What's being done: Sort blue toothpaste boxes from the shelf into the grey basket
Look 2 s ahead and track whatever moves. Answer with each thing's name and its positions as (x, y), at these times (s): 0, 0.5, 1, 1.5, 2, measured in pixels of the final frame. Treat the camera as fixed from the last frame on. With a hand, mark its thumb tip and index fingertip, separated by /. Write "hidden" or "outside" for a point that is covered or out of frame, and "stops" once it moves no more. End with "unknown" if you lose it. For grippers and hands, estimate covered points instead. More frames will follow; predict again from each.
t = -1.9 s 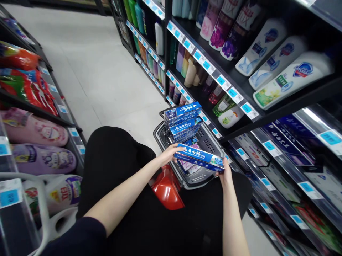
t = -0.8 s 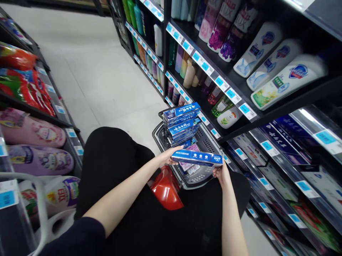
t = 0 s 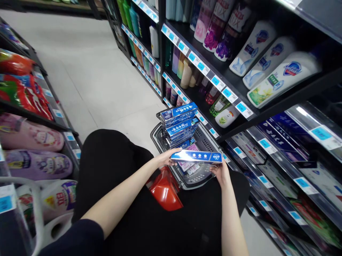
left hand: (183, 148)/(180, 155) (182, 152)/(180, 145) (180, 146)/(180, 147) (181, 152)/(183, 148) (181, 153)/(182, 144)
right hand: (221, 156)/(215, 160) (219, 160)/(218, 157) (217, 161)/(220, 154) (216, 172)/(220, 159) (216, 165)/(220, 152)

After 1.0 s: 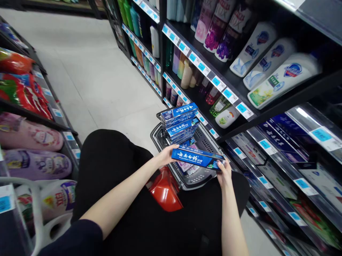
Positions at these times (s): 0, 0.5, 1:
left hand: (180, 146)/(180, 148) (181, 152)/(183, 148) (182, 154)/(183, 145)
right hand: (218, 162)/(220, 155) (217, 172)/(221, 159) (216, 165)/(221, 152)

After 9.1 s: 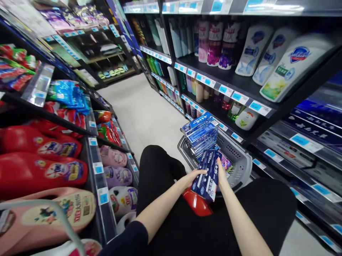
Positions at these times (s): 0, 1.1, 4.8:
navy and white toothpaste box: (201, 173) (201, 168) (204, 126)
navy and white toothpaste box: (212, 176) (215, 170) (213, 169)
left hand: (207, 174)/(208, 172) (204, 164)/(205, 165) (204, 131)/(204, 126)

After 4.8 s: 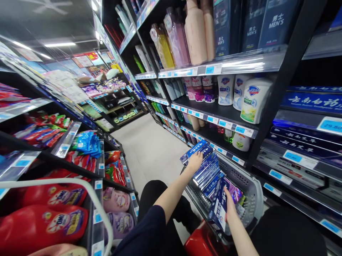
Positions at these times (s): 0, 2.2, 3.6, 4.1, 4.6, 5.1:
navy and white toothpaste box: (219, 203) (213, 204) (214, 206) (217, 209) (213, 208) (211, 204)
left hand: (203, 159)/(203, 153) (178, 194)/(176, 195) (166, 185)/(156, 184) stops
right hand: (224, 186)/(218, 187) (219, 212)/(220, 202) (218, 213)/(214, 203) (226, 218)/(218, 209) (222, 212)/(213, 205) (216, 207)/(208, 202)

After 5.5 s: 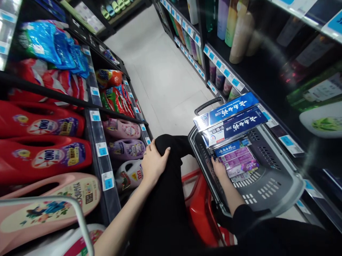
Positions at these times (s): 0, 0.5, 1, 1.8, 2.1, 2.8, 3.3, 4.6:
navy and white toothpaste box: (212, 161) (214, 161) (215, 162) (214, 162) (216, 165) (216, 165) (215, 161) (219, 166)
right hand: (217, 163)/(212, 157) (218, 167)/(214, 163) (218, 165)/(212, 159) (217, 168)/(212, 157) (221, 169)/(217, 159) (219, 169)/(217, 158) (217, 165)/(215, 156) (237, 183)/(235, 183)

